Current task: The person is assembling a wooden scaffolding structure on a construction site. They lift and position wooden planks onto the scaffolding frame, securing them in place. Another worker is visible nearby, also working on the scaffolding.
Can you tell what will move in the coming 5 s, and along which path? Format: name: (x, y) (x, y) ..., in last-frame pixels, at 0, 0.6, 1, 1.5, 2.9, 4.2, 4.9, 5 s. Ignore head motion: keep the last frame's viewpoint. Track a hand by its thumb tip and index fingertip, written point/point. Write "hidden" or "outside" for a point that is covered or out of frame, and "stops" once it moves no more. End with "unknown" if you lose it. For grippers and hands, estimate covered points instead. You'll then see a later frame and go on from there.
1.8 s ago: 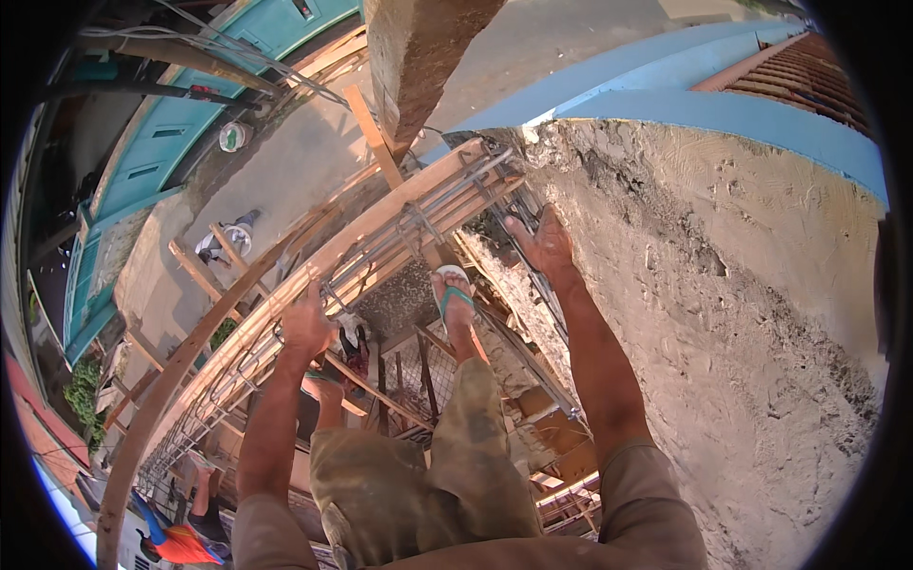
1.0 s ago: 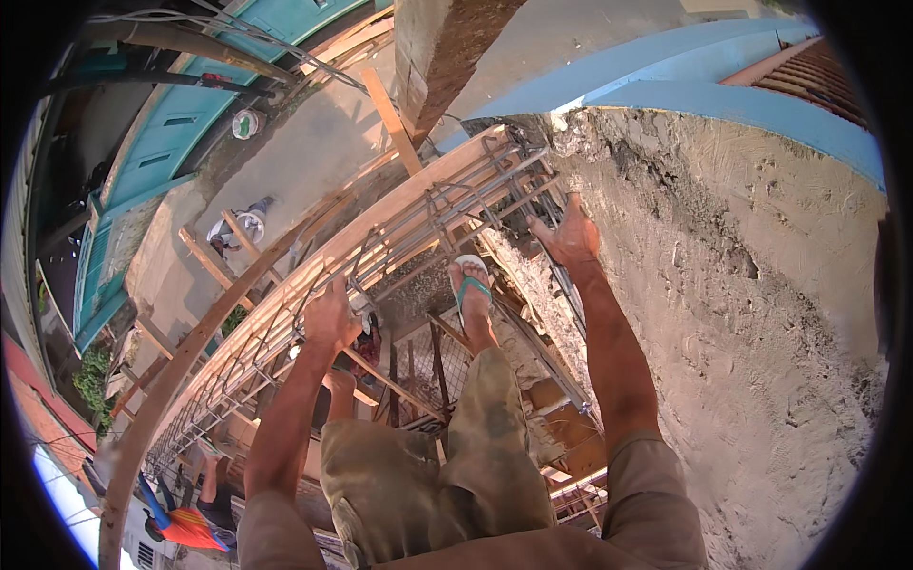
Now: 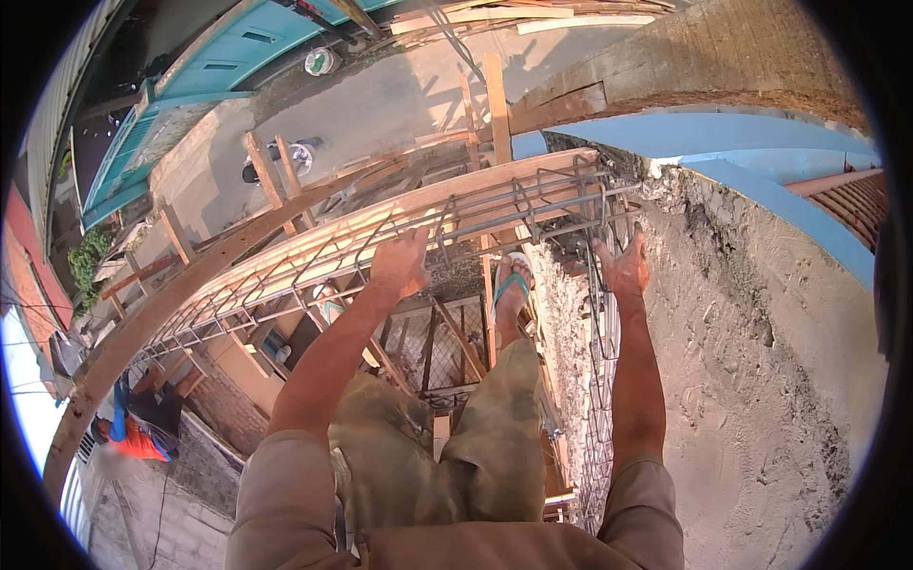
long steel rebar cage: (325, 264) (342, 260) (322, 277) (247, 303) (172, 349) (168, 355) stops
left hand: (419, 270)/(417, 239) (426, 270)/(426, 234) (430, 271)/(430, 235) (419, 291)/(403, 239) (182, 395)/(190, 385) (217, 428)/(227, 422) (244, 425)/(254, 421) (250, 421)/(259, 417)
right hand: (597, 244)/(642, 230) (596, 183)/(606, 180) (608, 181)/(611, 178) (423, 225)/(415, 185) unknown

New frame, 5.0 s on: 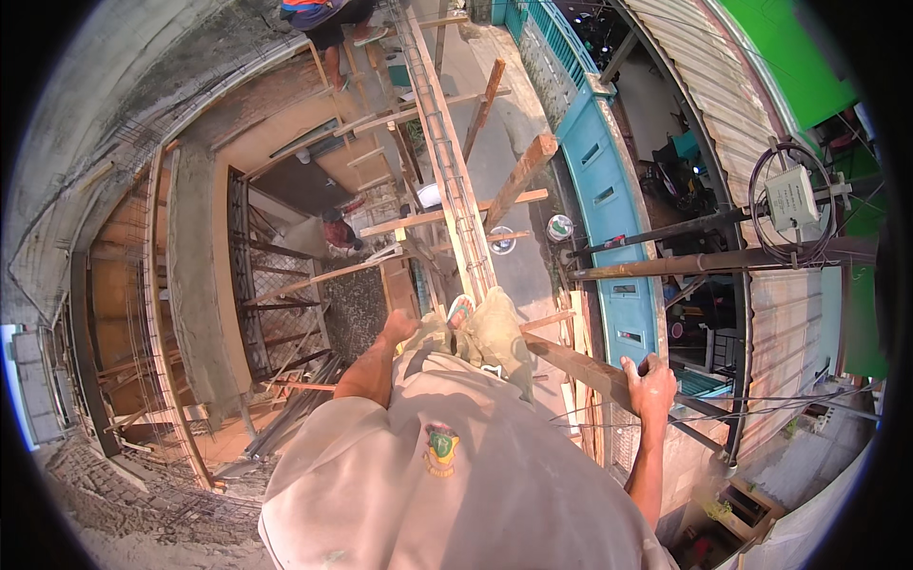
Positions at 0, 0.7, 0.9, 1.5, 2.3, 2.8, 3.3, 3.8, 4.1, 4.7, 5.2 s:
left hand: (421, 326)/(412, 322) (413, 337)/(404, 328) (398, 368)/(392, 364) (396, 322)/(396, 320) (540, 146)/(521, 117) (568, 174)/(552, 138) (563, 184)/(555, 138) stops
right hand: (627, 361)/(645, 377) (634, 356)/(649, 371) (635, 356)/(651, 372) (634, 357)/(650, 377) (624, 367)/(640, 381) (629, 370)/(644, 382) (629, 372)/(644, 381) (627, 372)/(643, 380) (625, 375)/(640, 381) (621, 381)/(635, 382) (625, 373)/(641, 375)

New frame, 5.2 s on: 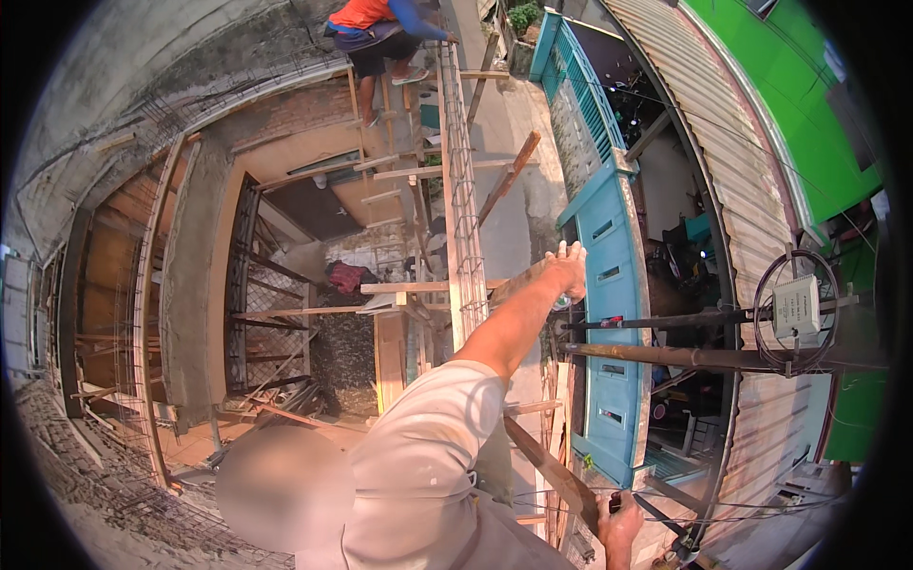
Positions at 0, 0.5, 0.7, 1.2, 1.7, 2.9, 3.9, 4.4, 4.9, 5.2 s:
left hand: (574, 302)/(583, 248) (422, 400)/(411, 386) (329, 459)/(334, 456) (437, 404)/(428, 385) (339, 479)/(336, 471) (388, 419)/(381, 416) (436, 371)/(430, 346) (376, 412)/(382, 410) (341, 483)/(364, 454) unknown
right hand: (600, 500)/(615, 503) (605, 494)/(620, 495) (608, 491)/(620, 496) (609, 489)/(621, 492) (611, 487)/(620, 495) (607, 490)/(621, 493) (608, 490)/(623, 492) (614, 482)/(622, 484) stops

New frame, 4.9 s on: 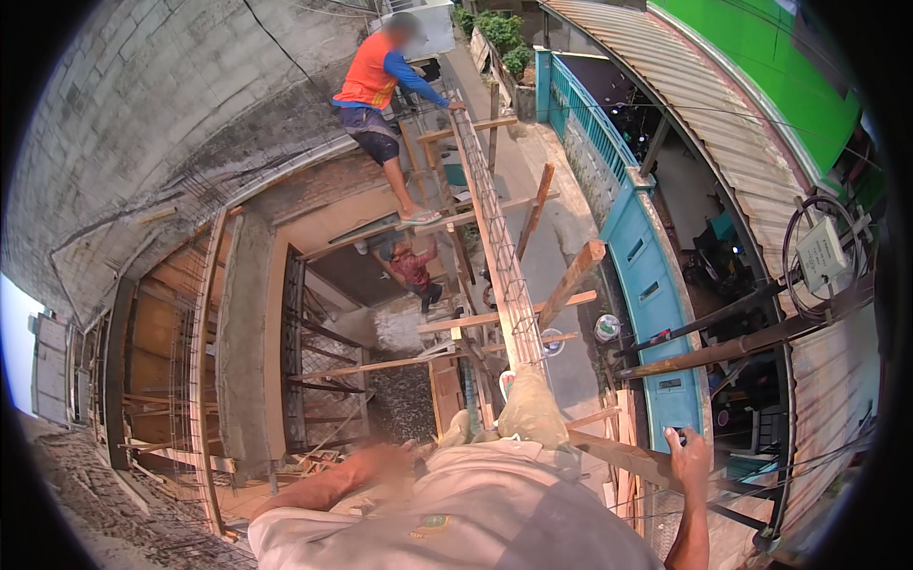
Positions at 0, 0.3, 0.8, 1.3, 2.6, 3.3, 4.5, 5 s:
right hand: (672, 432)/(681, 437) (672, 433)/(681, 438) (670, 434)/(681, 438) (662, 442)/(680, 437) (660, 449)/(677, 441) stops

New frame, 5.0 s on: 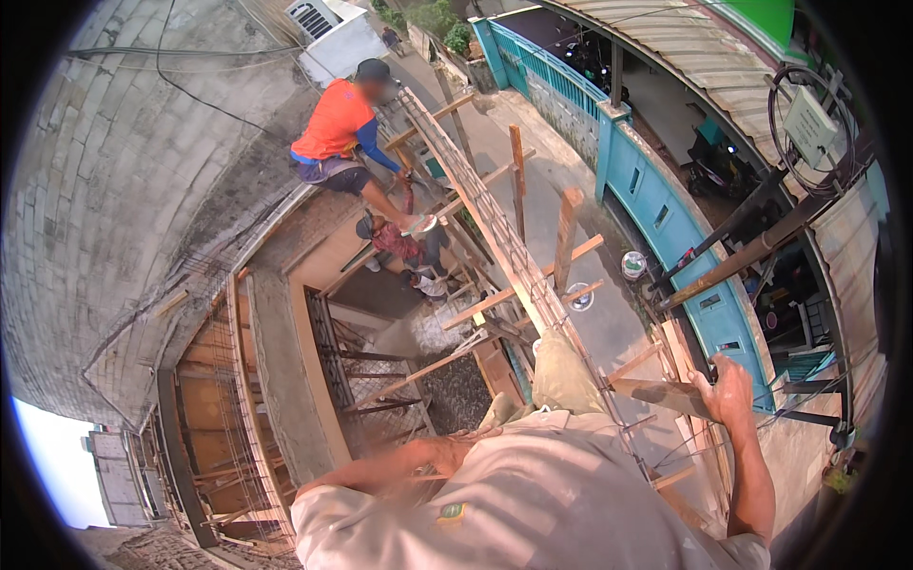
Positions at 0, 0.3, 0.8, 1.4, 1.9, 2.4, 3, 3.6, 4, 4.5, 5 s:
left hand: (467, 486)/(498, 448) (505, 361)/(489, 326) (497, 392)/(486, 389) (503, 423)/(498, 422) (511, 408)/(507, 407) (503, 405)/(497, 403) (529, 346)/(522, 341) (574, 195)/(559, 164) (583, 187)/(565, 185) (576, 193)/(570, 194) (574, 195)/(569, 197)
right hand: (695, 380)/(716, 369) (695, 376)/(717, 365) (696, 378)/(716, 368) (703, 373)/(718, 367) (703, 370)/(718, 368) (702, 369)/(719, 358) (696, 373)/(716, 362) (695, 382)/(714, 373) (692, 385)/(710, 379) (687, 406)/(710, 383) (686, 404)/(707, 387)

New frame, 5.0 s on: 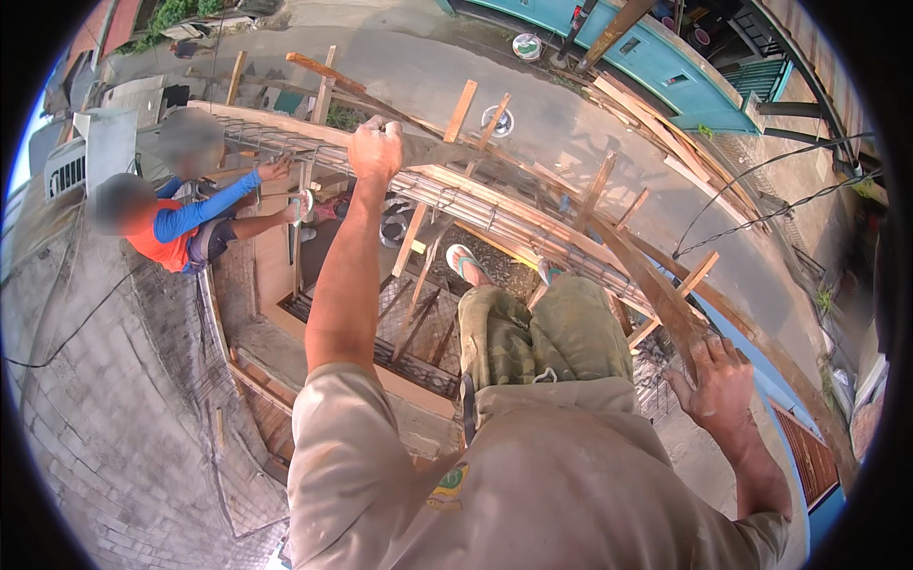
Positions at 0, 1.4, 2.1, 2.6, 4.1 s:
metal pincers: hidden (252, 174) (288, 159) (274, 162) (269, 335)
left hand: (391, 125)/(389, 125) (427, 140)/(404, 116) (312, 159)/(304, 158) (287, 161)/(291, 160) (369, 210)/(391, 202)
right hand: (674, 377)/(698, 346) (356, 109)/(380, 100) (393, 106)/(412, 94) (394, 108)/(410, 96) (409, 279)/(416, 282)

